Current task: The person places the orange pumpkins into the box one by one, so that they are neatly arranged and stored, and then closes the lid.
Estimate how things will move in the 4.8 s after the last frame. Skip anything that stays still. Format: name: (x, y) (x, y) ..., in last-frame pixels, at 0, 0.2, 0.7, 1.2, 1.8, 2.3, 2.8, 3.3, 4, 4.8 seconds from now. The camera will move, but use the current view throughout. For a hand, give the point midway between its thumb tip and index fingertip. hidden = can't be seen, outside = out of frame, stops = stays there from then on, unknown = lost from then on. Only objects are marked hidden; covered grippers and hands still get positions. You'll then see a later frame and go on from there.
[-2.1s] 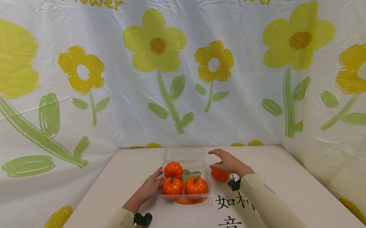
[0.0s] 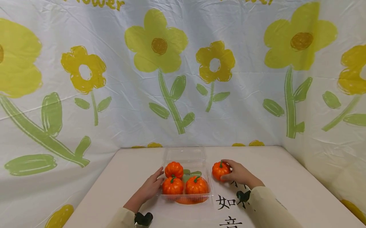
small orange pumpkin: (221, 170) (221, 170) (222, 167) (219, 163) (216, 160) (212, 159) (206, 159) (200, 161) (195, 165) (195, 169)
right hand: (222, 171) (222, 170) (222, 167) (220, 163) (218, 160) (214, 155) (208, 155) (202, 158) (197, 164) (198, 170)

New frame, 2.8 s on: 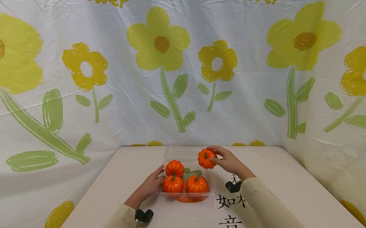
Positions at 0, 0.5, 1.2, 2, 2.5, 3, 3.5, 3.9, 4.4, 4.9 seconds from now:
small orange pumpkin: (208, 158) (201, 160) (196, 164) stops
left hand: (165, 172) (165, 172) (165, 172) (165, 172) (165, 172) (165, 172) (165, 171) (163, 164) (162, 158) (164, 159)
right hand: (209, 154) (203, 157) (198, 164) (198, 169) (198, 170) (199, 170) (201, 166) (204, 158) (210, 154) (209, 158)

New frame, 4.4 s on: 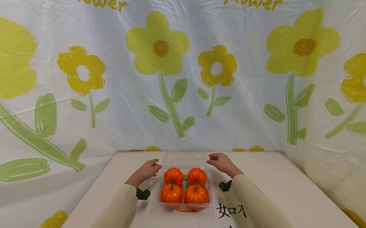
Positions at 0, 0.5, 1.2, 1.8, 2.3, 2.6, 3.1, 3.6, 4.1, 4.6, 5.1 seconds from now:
clear plastic clamshell box: (185, 189) (185, 188) (185, 188) (185, 187) (185, 186) (185, 186) (185, 186) (186, 178) (185, 175) stops
left hand: (160, 164) (162, 165) (162, 163) (161, 157) (159, 147) (159, 147) (158, 150) (160, 155) (159, 160) (157, 168) (156, 171)
right hand: (209, 160) (209, 163) (208, 161) (209, 157) (210, 150) (212, 147) (213, 150) (215, 153) (215, 160) (214, 171) (215, 176)

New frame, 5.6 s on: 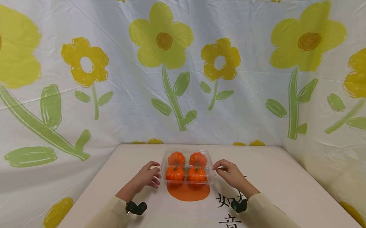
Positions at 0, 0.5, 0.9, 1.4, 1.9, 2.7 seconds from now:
left hand: (160, 168) (161, 171) (162, 174) stops

